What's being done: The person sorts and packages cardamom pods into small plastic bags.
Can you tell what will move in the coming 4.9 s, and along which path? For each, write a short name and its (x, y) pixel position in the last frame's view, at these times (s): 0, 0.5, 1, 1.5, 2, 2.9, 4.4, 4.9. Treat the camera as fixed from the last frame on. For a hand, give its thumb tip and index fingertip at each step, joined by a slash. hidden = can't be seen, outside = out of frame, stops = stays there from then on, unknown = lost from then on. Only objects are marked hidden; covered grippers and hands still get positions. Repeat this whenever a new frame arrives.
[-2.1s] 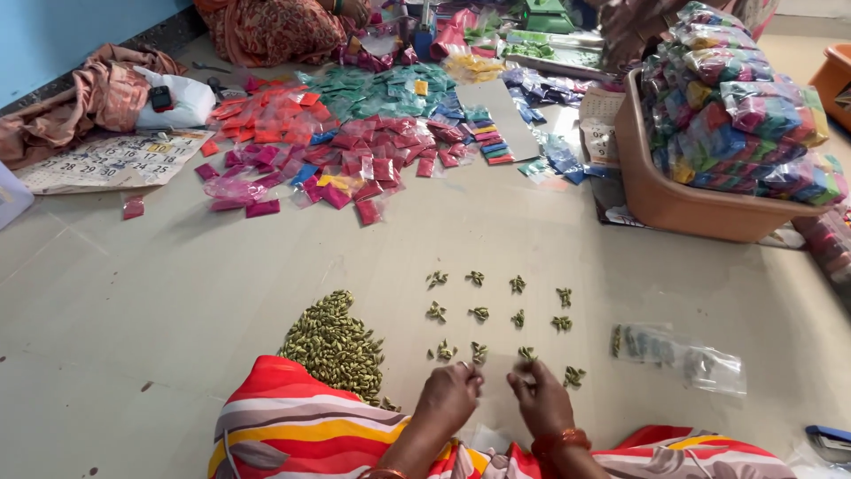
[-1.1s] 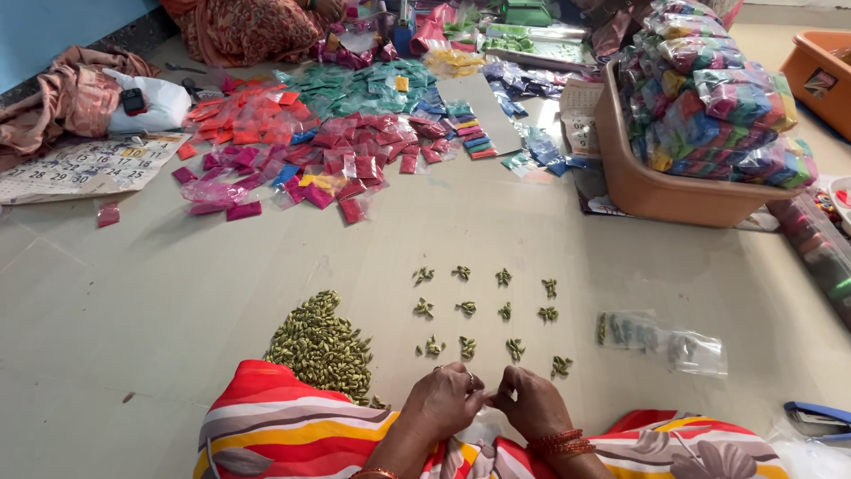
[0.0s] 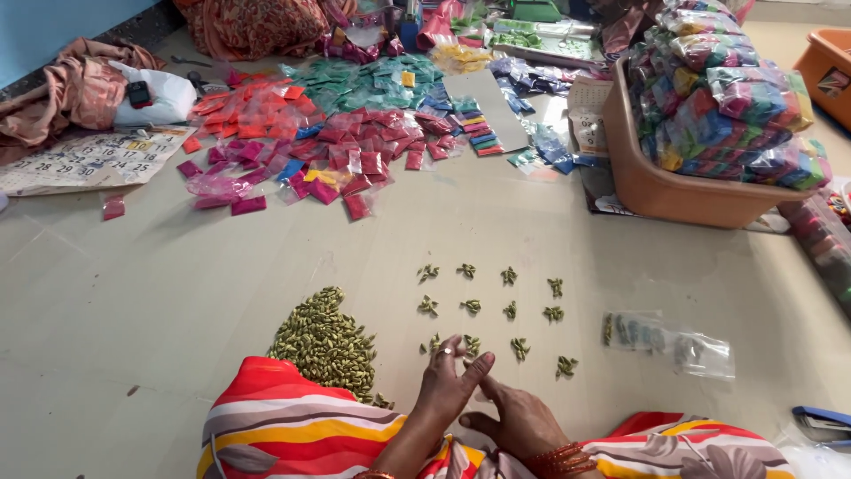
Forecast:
small clear plastic bag: hidden (440, 360) (431, 343) (426, 351) (435, 347) (455, 360) (461, 364) (460, 365)
small cluster of cardamom pods: (566, 366) (566, 366) (566, 366) (566, 366) (566, 366) (562, 353) (465, 380) (466, 380)
left hand: (490, 361)/(471, 352) (423, 326)/(436, 341) (401, 321)/(421, 335) (396, 325)/(419, 336) (408, 327)/(426, 338) (440, 341)/(455, 356) (441, 349)/(465, 362) (441, 349)/(467, 361)

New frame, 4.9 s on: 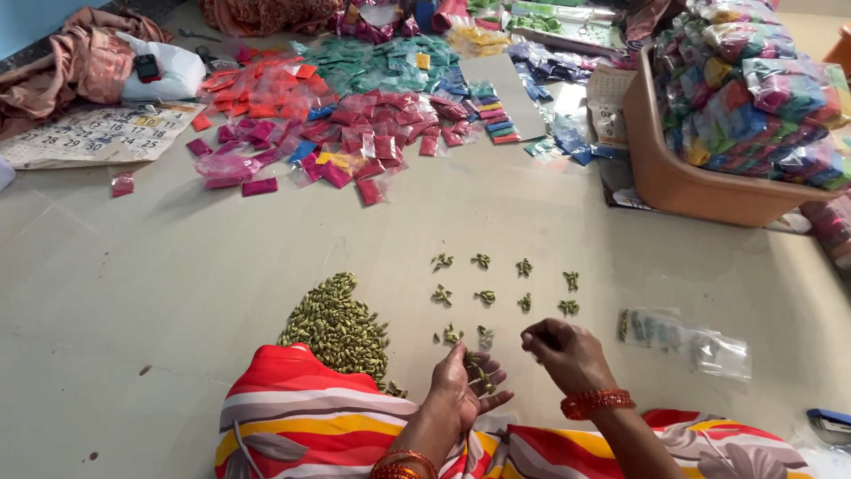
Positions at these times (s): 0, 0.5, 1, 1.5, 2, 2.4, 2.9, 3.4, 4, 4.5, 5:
small clear plastic bag: (481, 366) (493, 381) (625, 322) (677, 334) (651, 337) (651, 337) (651, 337) hidden hidden hidden hidden
small cluster of cardamom pods: (484, 379) (491, 386) (616, 322) (668, 335) (651, 337) (651, 337) (651, 337) hidden hidden hidden hidden
stack of clear cardamom packets: (683, 342) (683, 342) (709, 353) (703, 342) (717, 351) (717, 351) (717, 351) (717, 351) (707, 345) stops
left hand: (456, 345)/(482, 358) (471, 349)/(492, 367) (492, 431)/(472, 381) (479, 413)/(478, 394) (489, 392)/(491, 396) (510, 379)/(504, 377) (481, 385)/(482, 388) (481, 391)/(486, 390) (484, 388)/(487, 389) (494, 357)/(489, 367) (527, 371)/(512, 362)
right hand: (525, 337)/(525, 338) (518, 362)/(512, 360) (638, 318)/(637, 300) (696, 336)/(688, 314) (596, 350)/(596, 330) (522, 391)/(533, 399) (615, 365)/(598, 334) (633, 353)/(619, 329) (701, 356)/(703, 363) (675, 328)/(695, 313) (520, 389)/(527, 391)

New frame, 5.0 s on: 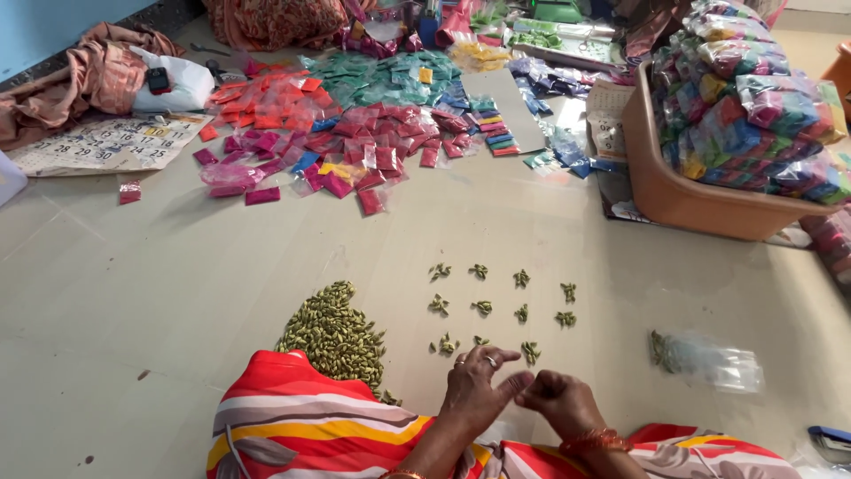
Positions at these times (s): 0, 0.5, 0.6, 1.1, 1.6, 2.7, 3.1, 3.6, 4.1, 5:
small clear plastic bag: (505, 402) (505, 406) (516, 403) (495, 389) (476, 370) (479, 370) (481, 368) (483, 363) (524, 360) (644, 333)
small cluster of cardamom pods: (531, 351) (531, 351) (531, 351) (531, 351) hidden (591, 360) (555, 353) (500, 343) (520, 360) (634, 331)
left hand: (525, 376)/(511, 366) (496, 386)/(494, 386) (498, 387)/(495, 386) (505, 348)/(490, 346) (454, 340)/(468, 354) (463, 344)/(477, 361) (464, 344)/(478, 359) (463, 342)/(482, 358) (492, 357)/(495, 373) (475, 398)/(479, 370)
right hand: (519, 395)/(526, 396) (511, 411)/(512, 385) (510, 419)/(507, 391) (489, 403)/(498, 366) (538, 371)/(516, 343) (591, 338)/(585, 341) (553, 370)/(553, 365) (508, 348)/(510, 339) (558, 356)/(544, 338) (666, 335)/(659, 315)

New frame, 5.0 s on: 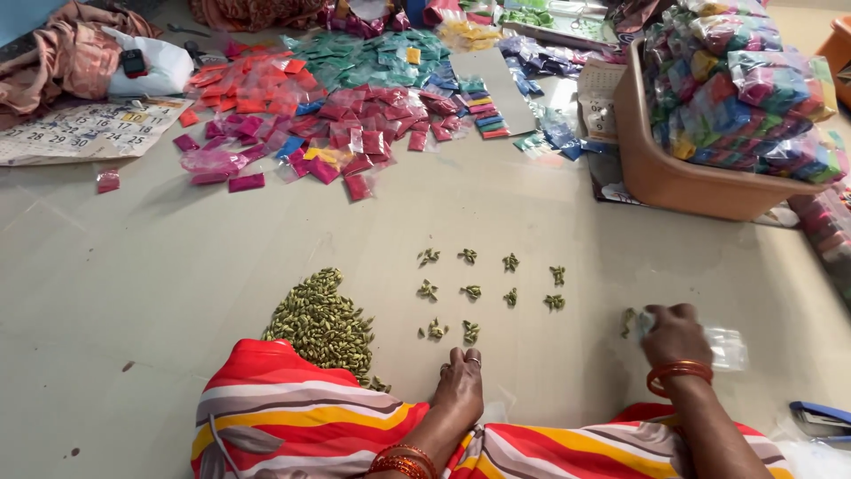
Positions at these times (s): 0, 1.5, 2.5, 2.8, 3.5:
small clear plastic bag: hidden (508, 368) (515, 380) (494, 366) (453, 339)
left hand: (467, 391)/(471, 363) (507, 359)/(498, 355) (501, 381)/(492, 381) (523, 397)/(518, 388) (421, 325)/(437, 331)
right hand: (660, 326)/(653, 306) (519, 374)/(527, 382) (508, 407)/(503, 389) (502, 432)/(517, 411) (484, 342)/(473, 328)

